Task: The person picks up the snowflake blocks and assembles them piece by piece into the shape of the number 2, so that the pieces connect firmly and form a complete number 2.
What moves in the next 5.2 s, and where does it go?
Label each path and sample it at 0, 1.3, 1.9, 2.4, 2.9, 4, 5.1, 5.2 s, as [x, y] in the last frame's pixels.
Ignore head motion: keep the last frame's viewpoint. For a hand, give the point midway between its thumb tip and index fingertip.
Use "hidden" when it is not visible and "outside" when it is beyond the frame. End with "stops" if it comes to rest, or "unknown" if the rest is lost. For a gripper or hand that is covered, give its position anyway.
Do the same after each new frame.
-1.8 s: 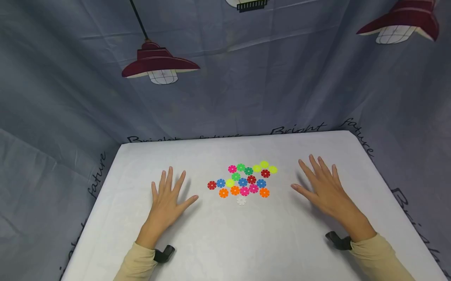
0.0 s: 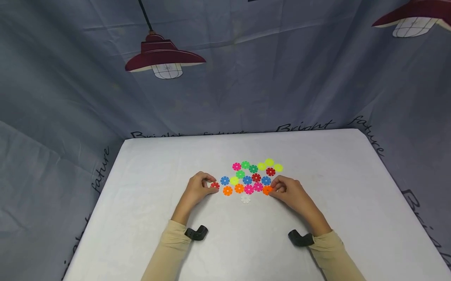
red snowflake block: [215, 186] [233, 176] [236, 180] [237, 180] [235, 178] stops
orange snowflake block: [268, 190] [245, 174] [245, 177] [245, 180] [243, 176] stops
pink snowflake block: [258, 187] [258, 187] [258, 187] [258, 187] [258, 187] [253, 175] [250, 173] [250, 173]
left hand: [221, 186] [236, 173] [240, 177] [241, 180] [240, 177] stops
right hand: [275, 192] [252, 176] [251, 180] [252, 182] [252, 179] [259, 175] stops

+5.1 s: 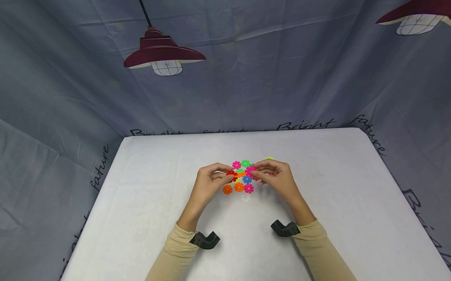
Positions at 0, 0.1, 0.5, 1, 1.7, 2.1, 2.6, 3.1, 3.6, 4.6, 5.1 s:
red snowflake block: [233, 176] [232, 176] [233, 177] [233, 180] [230, 196] [227, 193] [227, 193] [228, 193] [227, 193] [224, 196] [224, 195]
orange snowflake block: [241, 175] [241, 175] [241, 176] [241, 177] [236, 189] [232, 186] [231, 185] [231, 185] [231, 185] [230, 189] [229, 189]
pink snowflake block: [250, 173] [250, 173] [249, 173] [248, 174] [241, 182] [236, 179] [235, 178] [235, 178] [235, 179] [236, 182] [236, 183]
blue snowflake block: hidden hidden hidden hidden hidden hidden [266, 179] [258, 177] [246, 178] [243, 180] [243, 181]
right hand: [257, 172] [257, 172] [256, 174] [254, 174] [249, 178] [266, 176] [271, 179] [262, 177] [252, 180] [250, 182] [250, 183]

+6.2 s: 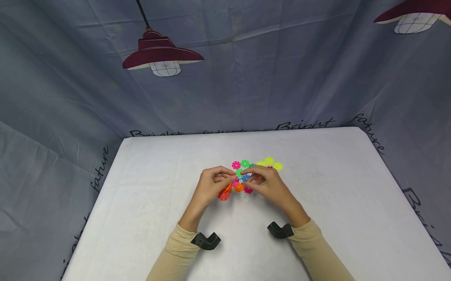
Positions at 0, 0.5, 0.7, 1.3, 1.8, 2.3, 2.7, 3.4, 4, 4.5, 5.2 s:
red snowflake block: [223, 195] [222, 194] [222, 194] [223, 194] [221, 193] [221, 192] [221, 192] [221, 193] [227, 209] stops
orange snowflake block: [228, 188] [227, 187] [228, 187] [228, 187] [226, 186] [226, 187] [226, 187] [226, 187] [229, 200] [222, 200] [224, 199]
pink snowflake block: [234, 183] [233, 182] [233, 182] [233, 181] [232, 181] [231, 181] [231, 181] [232, 182] [232, 192] [225, 191] [224, 191]
blue snowflake block: [241, 180] [236, 179] [237, 179] [236, 178] [236, 178] [240, 179] [240, 178] [240, 179] [239, 188] [229, 186] [227, 184]
pink snowflake block: [248, 190] [249, 188] [252, 189] [256, 187] [251, 176] [250, 176] [250, 176] [249, 177] [244, 184] [234, 180] [232, 177]
white snowflake block: [245, 197] [245, 197] [245, 197] [245, 197] [245, 197] [245, 197] [245, 197] [245, 197] [245, 197] [245, 197] [243, 187]
right hand: [247, 182] [251, 191] [253, 191] [258, 189] [256, 175] [254, 176] [254, 176] [252, 176] [248, 182] [247, 184] [249, 188]

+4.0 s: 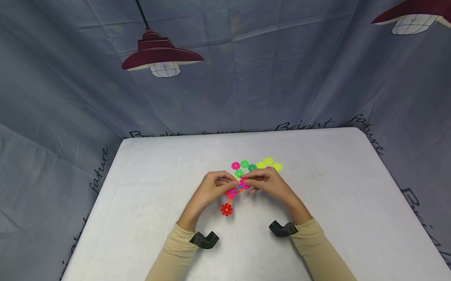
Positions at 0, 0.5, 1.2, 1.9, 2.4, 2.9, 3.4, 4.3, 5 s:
orange snowflake block: [229, 201] [222, 200] [224, 200] [222, 203] stops
pink snowflake block: [231, 192] [224, 192] [224, 191] [223, 193] stops
blue snowflake block: [238, 188] [228, 186] stops
pink snowflake block: [244, 184] [233, 180] [231, 178] [233, 182] [233, 183] [231, 179] stops
white snowflake block: [245, 198] [245, 198] [243, 187] [241, 181] [240, 180] [242, 178] [239, 179] stops
left hand: [242, 185] [238, 179] stops
right hand: [247, 182] [246, 185] [248, 188] [247, 182] [246, 182] [249, 180] [246, 182] [244, 185] [244, 191]

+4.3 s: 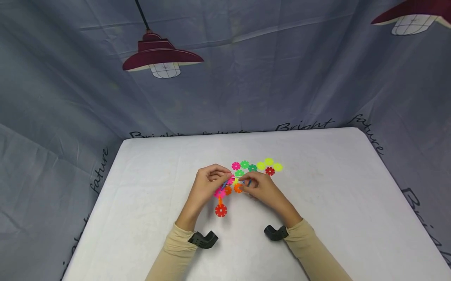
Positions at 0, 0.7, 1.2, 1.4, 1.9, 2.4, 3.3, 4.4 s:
orange snowflake block: [238, 188] [239, 190] [242, 180] [247, 174] [245, 176] stops
right hand: [244, 185] [244, 192] [247, 181] [252, 174] [249, 176] stops

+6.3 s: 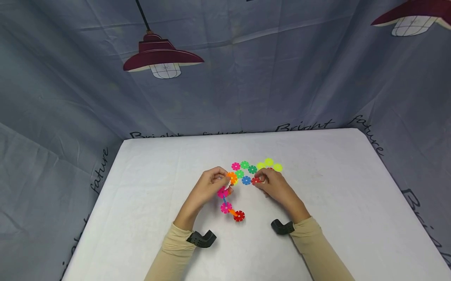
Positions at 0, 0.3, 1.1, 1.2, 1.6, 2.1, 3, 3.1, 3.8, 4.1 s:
red snowflake block: [239, 215] [236, 218] [233, 221] [234, 221] [235, 222] [232, 223] [236, 221] [237, 221] [235, 219] [234, 218]
red snowflake block: [256, 180] [254, 180] [240, 179] [240, 180] [240, 180] [240, 181] [240, 179] stops
right hand: [260, 182] [258, 181] [246, 183] [246, 184] [246, 184] [245, 184] [251, 180] [250, 181] [255, 175] [254, 175]

